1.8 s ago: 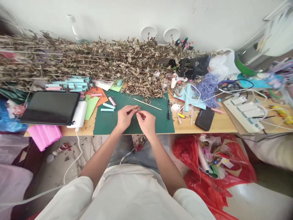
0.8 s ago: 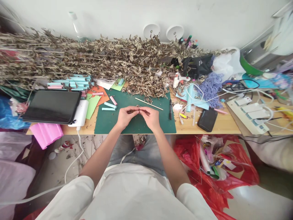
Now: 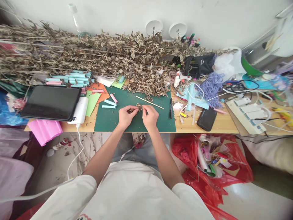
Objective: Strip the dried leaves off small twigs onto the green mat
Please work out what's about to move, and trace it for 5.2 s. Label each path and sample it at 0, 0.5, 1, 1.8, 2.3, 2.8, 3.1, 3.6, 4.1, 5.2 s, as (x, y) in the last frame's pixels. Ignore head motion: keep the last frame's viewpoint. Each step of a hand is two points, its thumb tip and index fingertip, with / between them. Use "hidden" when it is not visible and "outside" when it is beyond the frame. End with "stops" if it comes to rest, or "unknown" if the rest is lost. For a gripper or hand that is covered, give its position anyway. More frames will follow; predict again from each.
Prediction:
right hand: (145, 107)/(141, 107) (144, 108)/(141, 105) (140, 110)/(137, 108) (144, 108)/(141, 107) (140, 111)/(137, 108) (140, 111)/(137, 111) (142, 109)/(139, 109) (141, 110)/(138, 106) (140, 111)/(137, 111) (139, 110)/(137, 110)

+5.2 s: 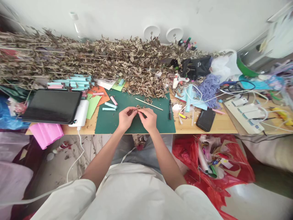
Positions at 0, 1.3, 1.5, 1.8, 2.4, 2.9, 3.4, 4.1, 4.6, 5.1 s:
right hand: (139, 112)/(137, 112) (139, 112)/(137, 108) (139, 112)/(137, 112) (140, 113)/(138, 113) (143, 110)/(140, 110) (145, 109)/(141, 108) (140, 111)/(137, 110) (140, 112)/(138, 112) (143, 110)/(141, 110) (144, 109)/(140, 108)

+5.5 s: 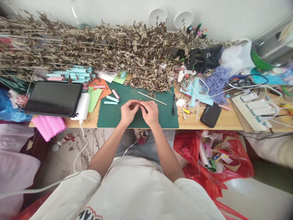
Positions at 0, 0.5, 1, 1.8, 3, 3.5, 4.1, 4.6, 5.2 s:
right hand: (141, 106)/(139, 104) (142, 106)/(140, 106) (144, 107)/(141, 107) (145, 104)/(144, 104) (146, 105)/(143, 105) (146, 104)/(143, 101) (143, 106)/(140, 105) (144, 106)/(141, 107) (147, 104)/(145, 105)

